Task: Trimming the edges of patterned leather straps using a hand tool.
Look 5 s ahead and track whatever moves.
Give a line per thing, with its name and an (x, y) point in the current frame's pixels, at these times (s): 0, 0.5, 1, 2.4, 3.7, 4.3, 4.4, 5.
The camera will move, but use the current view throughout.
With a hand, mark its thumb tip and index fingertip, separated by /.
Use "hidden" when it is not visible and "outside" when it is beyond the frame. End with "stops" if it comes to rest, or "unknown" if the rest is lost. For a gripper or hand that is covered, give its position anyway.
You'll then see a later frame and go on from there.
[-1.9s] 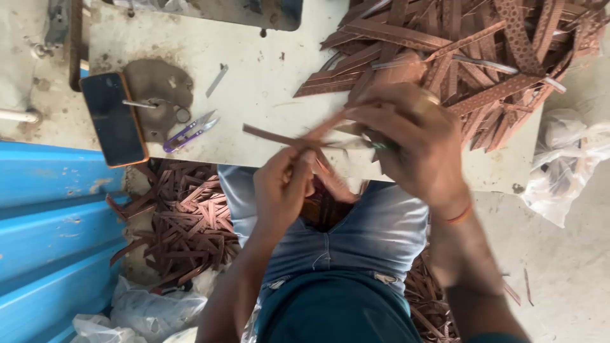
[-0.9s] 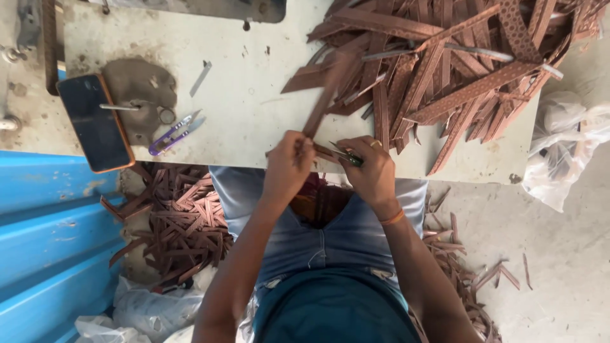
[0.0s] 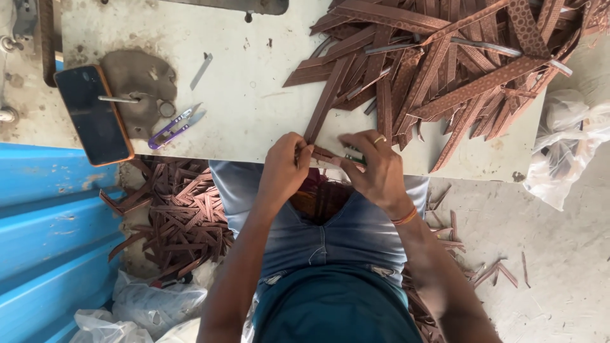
green-handled thread snips: (351, 158) (327, 152) (327, 155) (332, 151) (331, 152) (329, 151) (330, 151) (336, 155)
left hand: (309, 147)/(302, 150) (311, 150)/(302, 154) (311, 154)/(302, 155) (317, 159)/(309, 155) stops
right hand: (335, 157)/(342, 141) (337, 149)/(331, 146) (337, 154)/(332, 152) (341, 150)/(333, 142) (338, 152)/(338, 151) (337, 153)/(336, 149) stops

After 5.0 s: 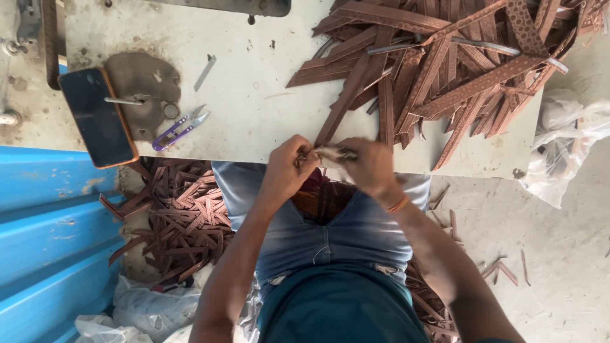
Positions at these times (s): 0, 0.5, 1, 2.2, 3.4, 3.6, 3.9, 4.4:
green-handled thread snips: (337, 153) (342, 147) (328, 150) (334, 148) (248, 216) (327, 153) (429, 73) (426, 105)
V-shaped brown leather strap: (324, 136) (323, 134) (320, 135) (321, 136) (225, 167) (181, 257) hidden hidden
V-shaped brown leather strap: (431, 28) (431, 28) (431, 28) (431, 28) (431, 28) (431, 28) (438, 33) (412, 84)
left hand: (317, 157)/(308, 153) (316, 150)/(310, 146) (315, 153)/(308, 149) (308, 156)/(301, 156) (305, 194)/(301, 185) (317, 179)/(311, 172) (323, 174)/(320, 170) (340, 198)/(337, 190)
right hand: (335, 148)/(337, 143) (343, 150)/(341, 139) (333, 150)/(334, 144) (338, 153)/(338, 141) (267, 223)/(244, 199) (316, 173)/(309, 146) (431, 64)/(448, 64) (463, 62)/(427, 81)

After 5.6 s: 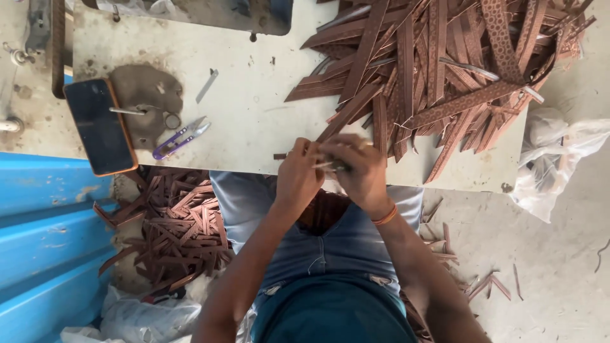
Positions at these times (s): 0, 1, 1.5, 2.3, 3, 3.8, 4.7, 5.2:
green-handled thread snips: (333, 165) (335, 161) (329, 161) (332, 158) (328, 157) (330, 155) (326, 162) (319, 160)
V-shaped brown leather strap: (327, 135) (322, 141) (320, 143) (317, 143) stops
left hand: (321, 162)/(317, 148) (319, 157)/(315, 156) (319, 159)/(312, 157) (312, 157)/(307, 159) (311, 158)/(308, 158) (315, 165)/(305, 161) (304, 156)/(304, 157) (301, 157)/(301, 158)
right hand: (331, 155)/(325, 147) (342, 165)/(342, 156) (337, 160)/(335, 159) (340, 160)/(339, 157) (332, 159)/(335, 156) (335, 155)/(334, 155) (328, 169)/(331, 157) (322, 160)/(326, 159)

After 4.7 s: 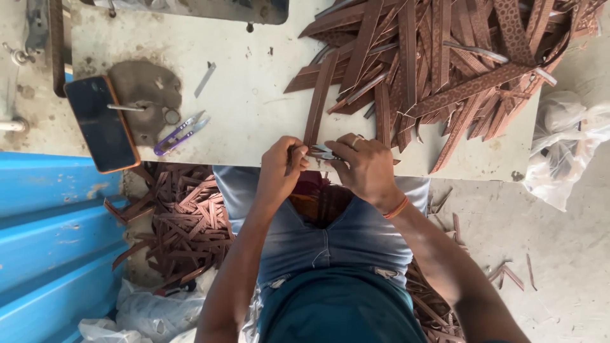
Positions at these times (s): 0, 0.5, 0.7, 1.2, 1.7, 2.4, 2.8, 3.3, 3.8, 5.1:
green-handled thread snips: (325, 152) (318, 151) (320, 153) (337, 147) (369, 158) (422, 74) (485, 134) (399, 137) (333, 141) (329, 151)
V-shaped brown leather strap: (312, 134) (313, 136) (313, 136) (313, 139) (354, 139) hidden hidden hidden hidden hidden
V-shaped brown leather strap: hidden hidden hidden hidden hidden (414, 50) (376, 76) (326, 135) (306, 130) (312, 135)
left hand: (303, 147)/(302, 148) (300, 149)/(300, 150) (299, 149)/(301, 151) (298, 148)/(299, 150) (270, 168)/(273, 169) (323, 182)/(323, 180) (336, 207)/(334, 196) (320, 152)/(316, 146) (312, 156)/(303, 141) (311, 150)/(305, 149)
right hand: (327, 160)/(330, 147) (321, 151)/(325, 150) (322, 157)/(324, 150) (327, 149)/(336, 134) (362, 154)/(359, 150) (416, 74)/(427, 73) (504, 101)/(478, 103) (393, 116)/(386, 110) (341, 148)/(338, 135) (333, 158)/(337, 147)

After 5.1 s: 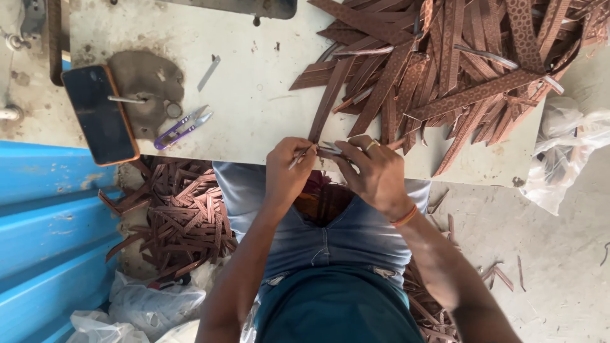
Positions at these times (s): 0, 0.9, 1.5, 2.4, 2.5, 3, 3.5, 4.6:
green-handled thread snips: (333, 150) (328, 150) (324, 145) (329, 147) (327, 146) (341, 150) (347, 144) (335, 156)
left hand: (314, 148)/(308, 147) (314, 149)/(308, 148) (315, 151)/(308, 149) (317, 150)/(310, 149) (317, 151)/(309, 149) (316, 150)/(310, 149) (287, 143)/(287, 145) (316, 147)/(309, 144)
right hand: (337, 157)/(340, 146) (336, 157)/(338, 150) (337, 150)/(330, 141) (329, 154)/(343, 150) (327, 153)/(346, 152) (332, 152)/(342, 144) (355, 146)/(354, 139) (323, 156)/(321, 143)

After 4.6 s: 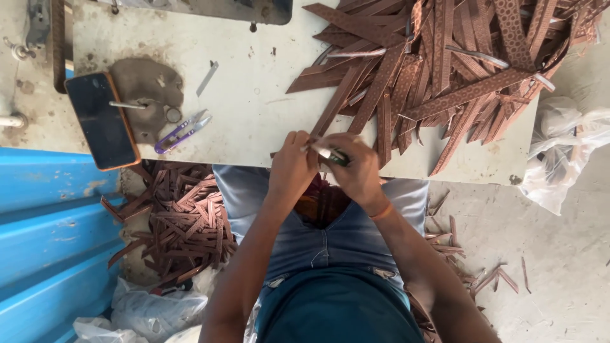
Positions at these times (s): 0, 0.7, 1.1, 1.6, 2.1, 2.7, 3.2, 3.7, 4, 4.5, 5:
green-handled thread snips: (333, 155) (340, 153) (325, 144) (324, 144) (326, 149) (334, 153) (320, 150) (319, 146) (336, 145) (345, 152) (321, 151)
left hand: (314, 147)/(307, 143) (309, 144)/(309, 142) (309, 144)/(309, 142) (311, 145)/(310, 143) (306, 143)/(307, 146) (303, 143)/(306, 148) (303, 142)/(307, 147) (306, 145)/(306, 147) (300, 143)/(302, 143) (294, 146)/(297, 149) (296, 148)/(298, 149)
right hand: (321, 155)/(319, 142) (336, 157)/(342, 147) (328, 151)/(331, 143) (326, 152)/(331, 144) (328, 158)/(335, 147) (331, 154)/(338, 142) (326, 153)/(328, 149) (319, 154)/(326, 147) (327, 147)/(334, 136) (330, 160)/(339, 138) (319, 156)/(322, 147)

